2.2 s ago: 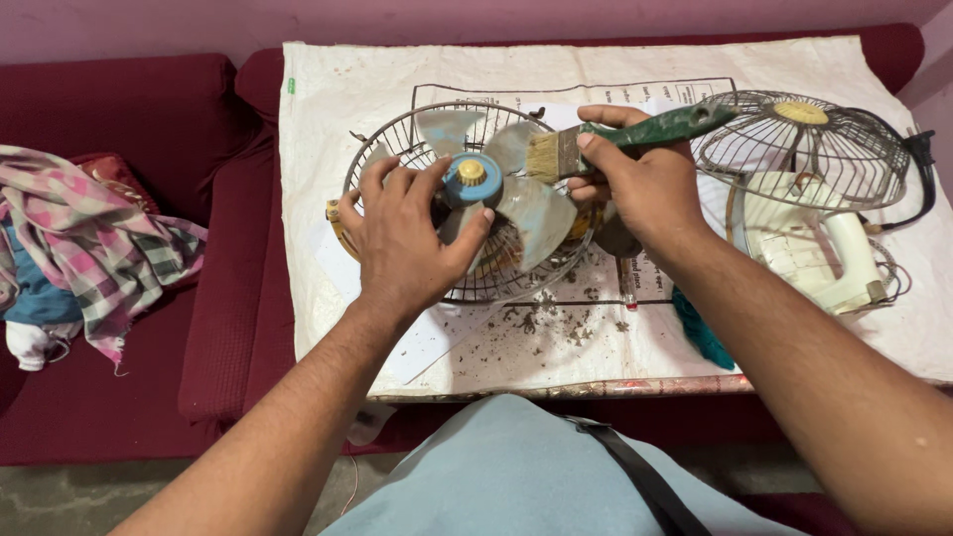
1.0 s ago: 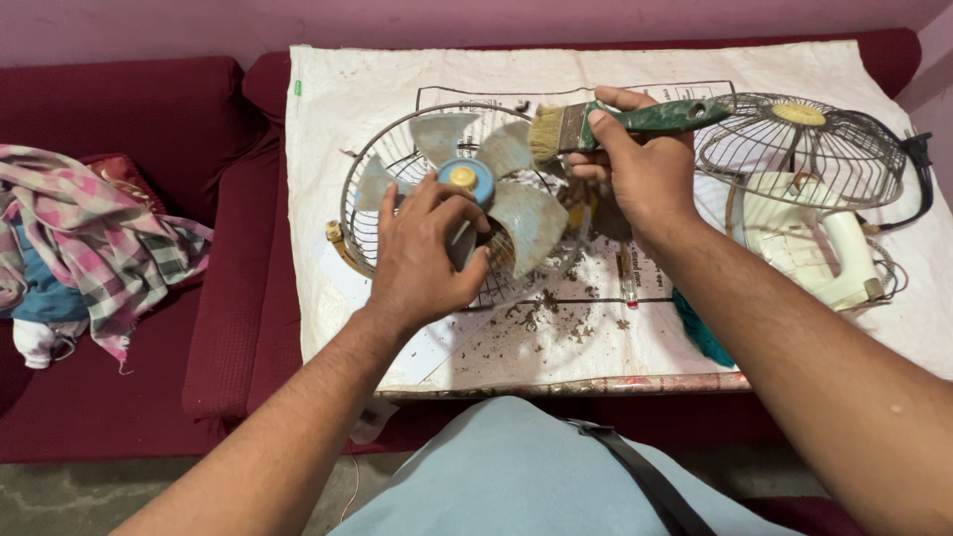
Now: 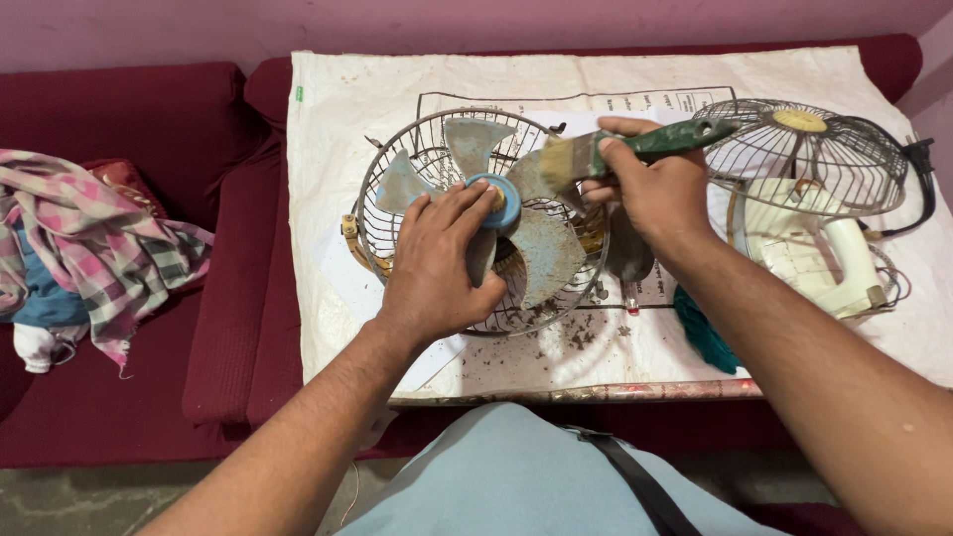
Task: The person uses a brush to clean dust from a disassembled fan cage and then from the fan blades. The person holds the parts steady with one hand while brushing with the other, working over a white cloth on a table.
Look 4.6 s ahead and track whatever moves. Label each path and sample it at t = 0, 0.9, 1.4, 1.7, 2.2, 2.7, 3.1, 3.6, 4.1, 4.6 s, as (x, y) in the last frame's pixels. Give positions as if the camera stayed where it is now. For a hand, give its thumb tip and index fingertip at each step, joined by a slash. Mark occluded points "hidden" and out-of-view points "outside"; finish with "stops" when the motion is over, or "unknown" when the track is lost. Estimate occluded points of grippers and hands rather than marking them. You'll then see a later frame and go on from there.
green-handled paintbrush: (633, 147) (633, 140) (629, 150) (653, 146) (624, 193) (605, 180) (616, 197) (607, 174) (609, 201) (601, 187)
right hand: (609, 141)/(600, 123) (612, 152)/(611, 135) (610, 155)/(598, 146) (621, 152)/(611, 138) (604, 210)/(593, 186) (573, 199)/(560, 171) (603, 216)/(588, 192) (572, 191)/(558, 164) (597, 219)/(586, 199) (576, 202)/(560, 173)

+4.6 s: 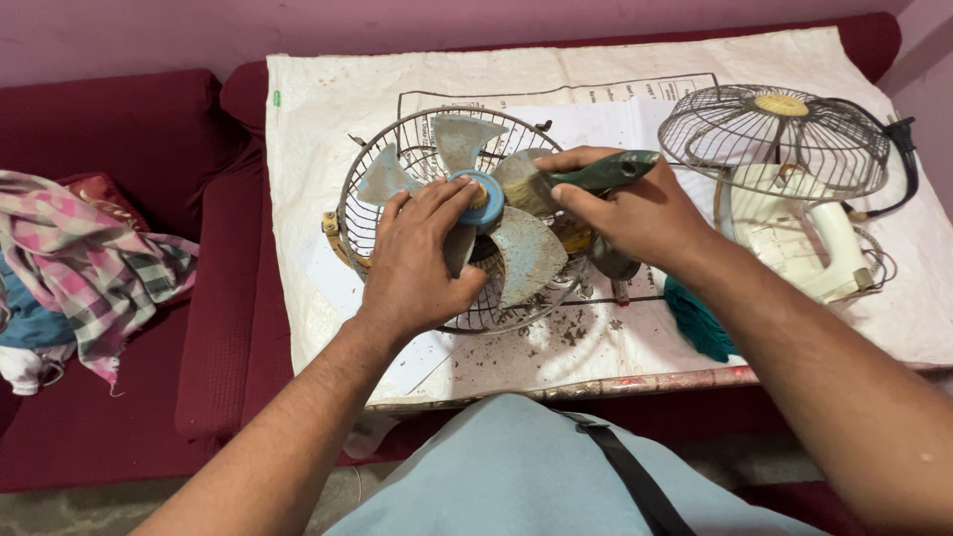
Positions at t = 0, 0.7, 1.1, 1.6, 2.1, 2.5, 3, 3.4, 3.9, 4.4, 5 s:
green-handled paintbrush: (579, 179) (616, 175) (667, 131) (627, 168) (619, 122) (627, 162) (629, 114) (621, 164) (624, 127) (594, 146) (621, 147)
right hand: (554, 194)/(538, 166) (602, 185)/(608, 194) (638, 129)/(638, 101) (604, 181)/(594, 172) (589, 128)/(584, 97) (601, 176)/(590, 168) (597, 119)/(587, 91) (595, 183)/(582, 177) (597, 128)/(590, 104) (565, 143)/(554, 125) (584, 148)/(578, 116)

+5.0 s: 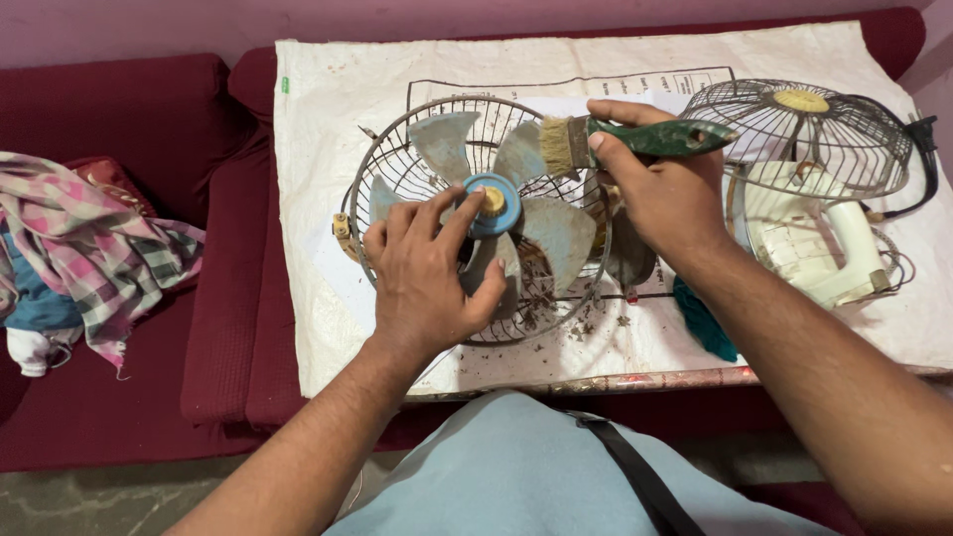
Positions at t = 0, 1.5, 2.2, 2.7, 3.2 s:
green-handled paintbrush: (634, 140) (601, 150) (606, 137) (620, 130) (608, 122)
left hand: (493, 266)/(474, 193) (508, 285)/(500, 216) (497, 286)/(497, 217) stops
right hand: (596, 141)/(591, 108) (573, 162)/(562, 133) (577, 145)/(567, 122) (602, 138)/(600, 113) (578, 123)/(571, 94)

